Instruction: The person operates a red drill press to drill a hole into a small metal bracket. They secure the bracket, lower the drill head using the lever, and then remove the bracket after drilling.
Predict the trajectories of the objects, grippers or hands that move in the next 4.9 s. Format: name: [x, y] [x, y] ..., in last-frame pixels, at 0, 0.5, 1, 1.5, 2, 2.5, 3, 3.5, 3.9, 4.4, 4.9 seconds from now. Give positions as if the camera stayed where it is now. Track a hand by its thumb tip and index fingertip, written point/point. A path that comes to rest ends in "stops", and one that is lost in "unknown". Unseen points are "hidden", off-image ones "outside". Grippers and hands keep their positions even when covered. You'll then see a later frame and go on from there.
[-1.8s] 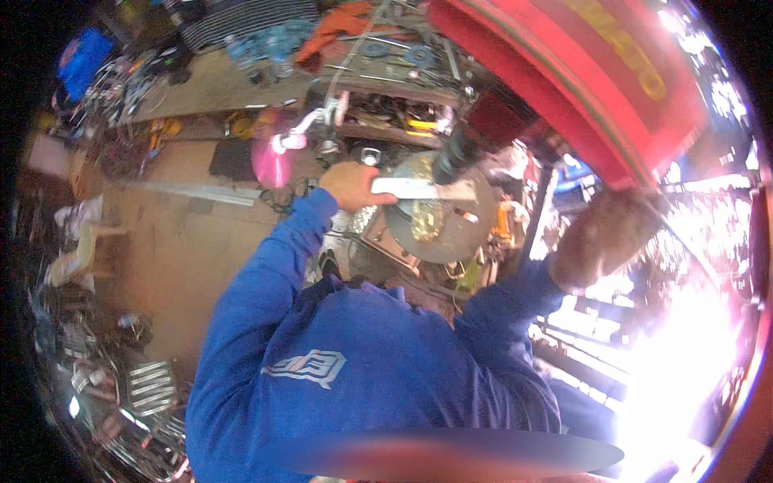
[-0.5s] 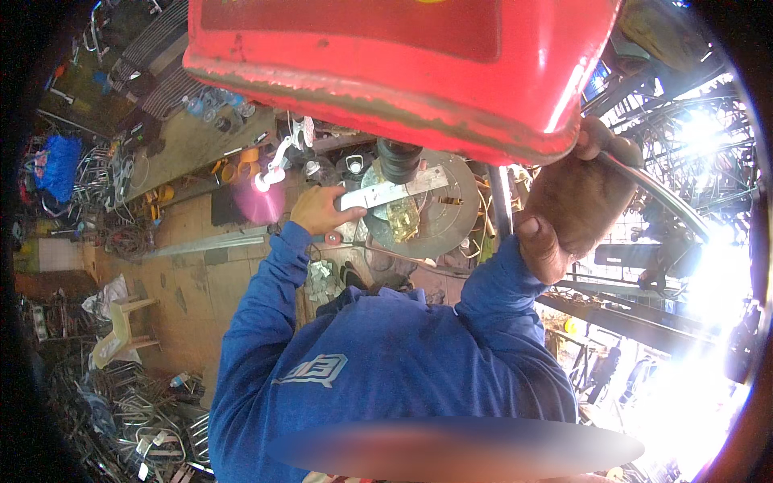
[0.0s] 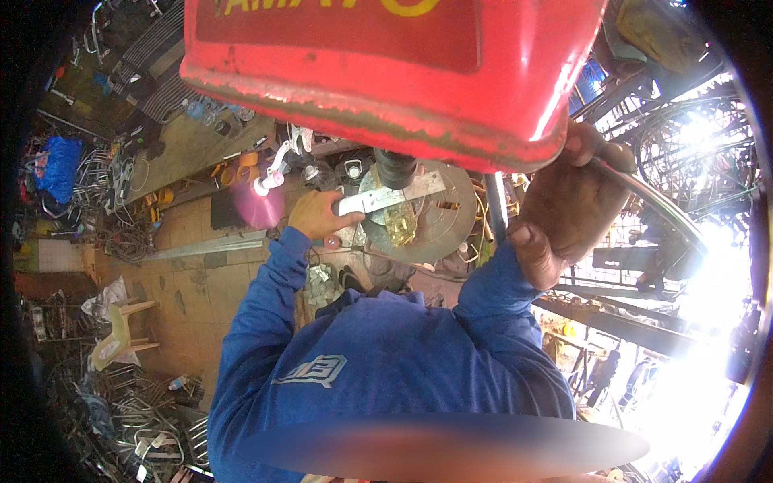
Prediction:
chrome lever extension pipe: [656, 202] [662, 205] [657, 203] [657, 202] [661, 207] [655, 211] [652, 212] [651, 212] [650, 213] [647, 213] [647, 222]
spoked drill press feed handle: [495, 196] [489, 189] [495, 183] [495, 176] [494, 168] [496, 151] [500, 144] [497, 143] [499, 144] stops
left hand: [362, 219]/[341, 204] [361, 220]/[344, 200] [350, 224]/[335, 207] [346, 222]/[334, 195] [344, 222]/[333, 207] stops
right hand: [507, 243]/[618, 140] [516, 235]/[613, 138] [514, 225]/[606, 138] [502, 249]/[604, 135] [500, 244]/[599, 135] [501, 247]/[586, 136] [494, 254]/[589, 142] [493, 250]/[592, 141] [496, 250]/[592, 141] [494, 251]/[587, 141] [497, 249]/[592, 150]

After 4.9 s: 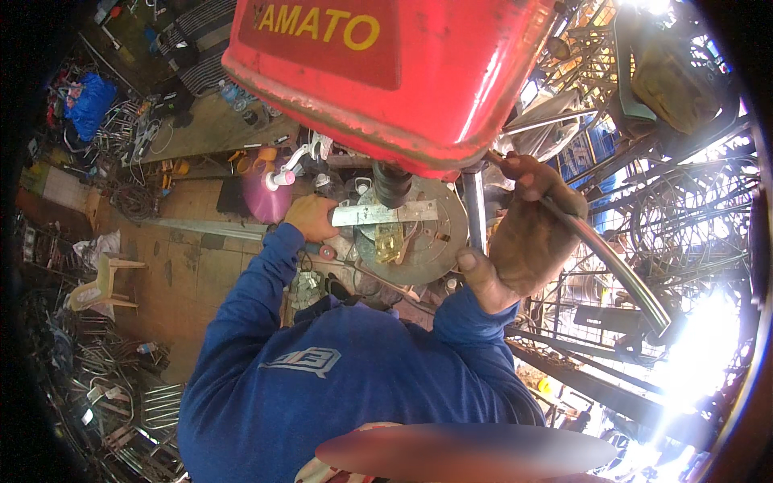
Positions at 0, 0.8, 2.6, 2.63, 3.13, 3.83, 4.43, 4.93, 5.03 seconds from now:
flat metal bracket: [384, 213] [386, 214] [403, 206] [405, 207] [405, 207] [402, 200] [404, 195] [407, 208] [413, 209]
chrome lever extension pipe: [612, 261] [607, 268] [535, 306] [536, 307] [544, 340] [527, 404] [632, 336] [675, 319] [658, 283]
spoked drill press feed handle: [472, 175] [472, 186] [501, 166] [502, 165] [503, 173] [486, 165] [482, 162] [489, 161] [497, 155]
left hand: [335, 230]/[333, 212] [335, 226]/[335, 209] [351, 210]/[351, 196] [351, 210]/[352, 196] [353, 207]/[362, 195] [354, 181]/[362, 169] [353, 176]/[360, 164] [359, 217]/[364, 195] [367, 227]/[369, 203]
right hand: [458, 267]/[564, 185] [454, 268]/[557, 189] [506, 301]/[542, 285] [510, 298]/[547, 282] [520, 313]/[559, 296] [517, 334]/[541, 311] [612, 311]/[624, 263] [683, 328]/[711, 264] [701, 374]/[738, 342]

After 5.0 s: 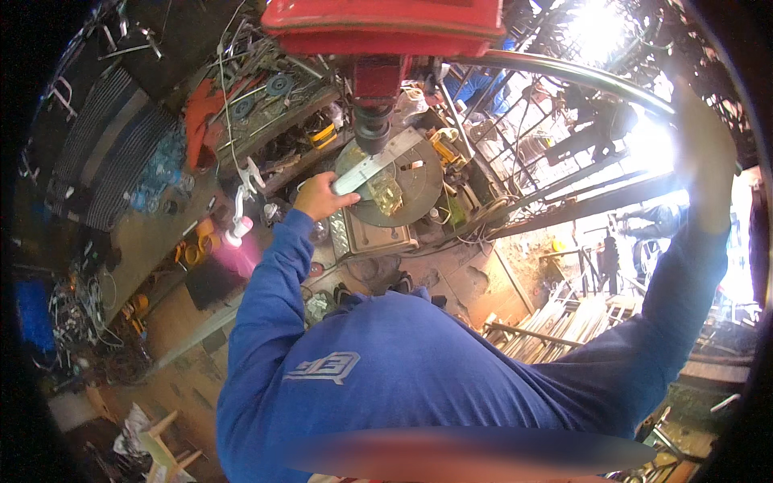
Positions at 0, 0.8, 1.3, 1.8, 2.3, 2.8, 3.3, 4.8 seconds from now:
chrome lever extension pipe: [594, 78] [554, 127] [538, 139] [535, 145] [536, 145] [497, 149] [504, 156] [496, 176]
left hand: [353, 201]/[337, 184] [360, 193]/[338, 186] [362, 191]/[341, 187] [364, 191]/[343, 187] [366, 192]/[343, 190] [366, 194]/[345, 189] [365, 196]/[344, 190] [364, 200]/[343, 196]
right hand: [662, 107]/[669, 76] [627, 207]/[634, 191] [594, 228]/[598, 215] [579, 237]/[583, 226] [579, 236]/[582, 227] [521, 229]/[522, 231] [509, 240]/[519, 237] [496, 244]/[510, 244]

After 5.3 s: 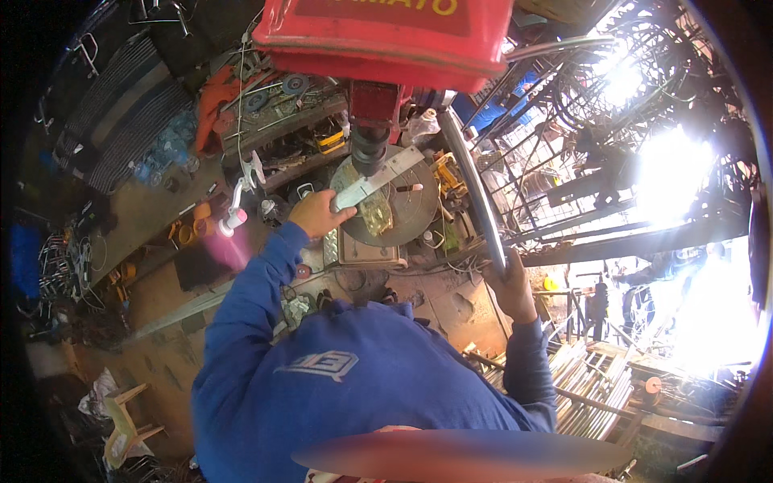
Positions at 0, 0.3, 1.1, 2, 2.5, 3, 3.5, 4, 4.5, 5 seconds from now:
chrome lever extension pipe: [477, 193] [500, 257] [659, 55] [583, 2] [598, 21] [588, 32] [580, 29] [554, 24] [544, 28] [534, 31]
spoked drill press feed handle: [440, 103] [444, 95] [444, 95] [442, 91] [444, 97] [442, 98] [442, 99] [442, 103] [464, 145] [488, 179]
left hand: [354, 213]/[334, 204] [356, 209]/[334, 203] [353, 202]/[330, 196] [361, 202]/[338, 194] [362, 201]/[339, 196] [361, 199]/[338, 192] [360, 197]/[338, 190] [358, 194]/[330, 188] stops
right hand: [485, 275]/[494, 255] [510, 339]/[506, 328] unknown

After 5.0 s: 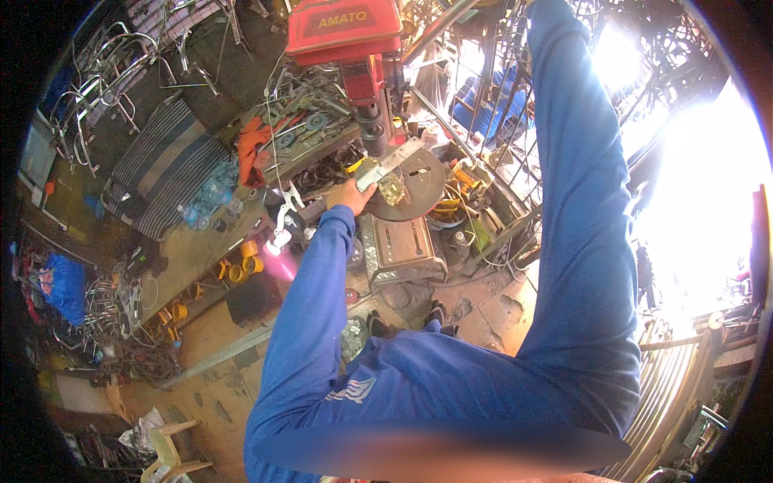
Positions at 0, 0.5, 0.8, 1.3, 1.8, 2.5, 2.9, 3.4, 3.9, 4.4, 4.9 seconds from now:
left hand: [376, 184]/[354, 189] [376, 185]/[354, 190] [376, 184]/[354, 190] [377, 184]/[355, 189] [377, 185]/[356, 188] [362, 201]/[355, 191] [360, 199]/[353, 191] [365, 204]/[354, 189] stops

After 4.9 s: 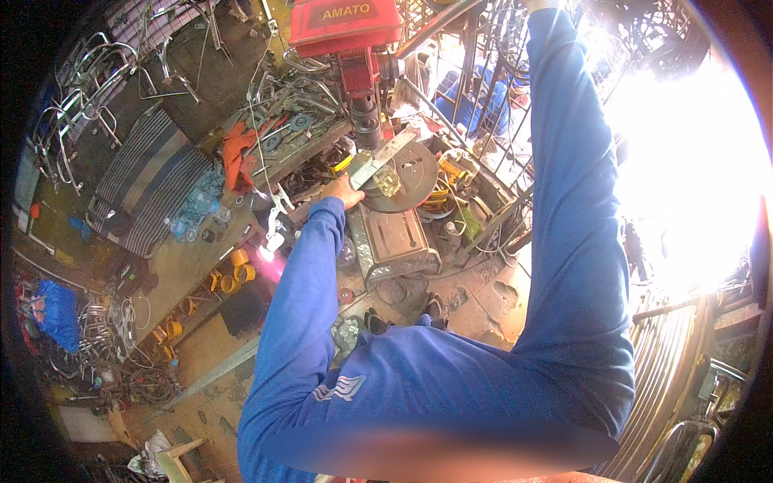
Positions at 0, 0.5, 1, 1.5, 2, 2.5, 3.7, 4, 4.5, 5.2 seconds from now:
chrome lever extension pipe: [451, 14] [451, 13] [451, 15] [452, 14] [455, 14] [456, 14] [461, 14] [461, 15] [463, 15] [468, 13]

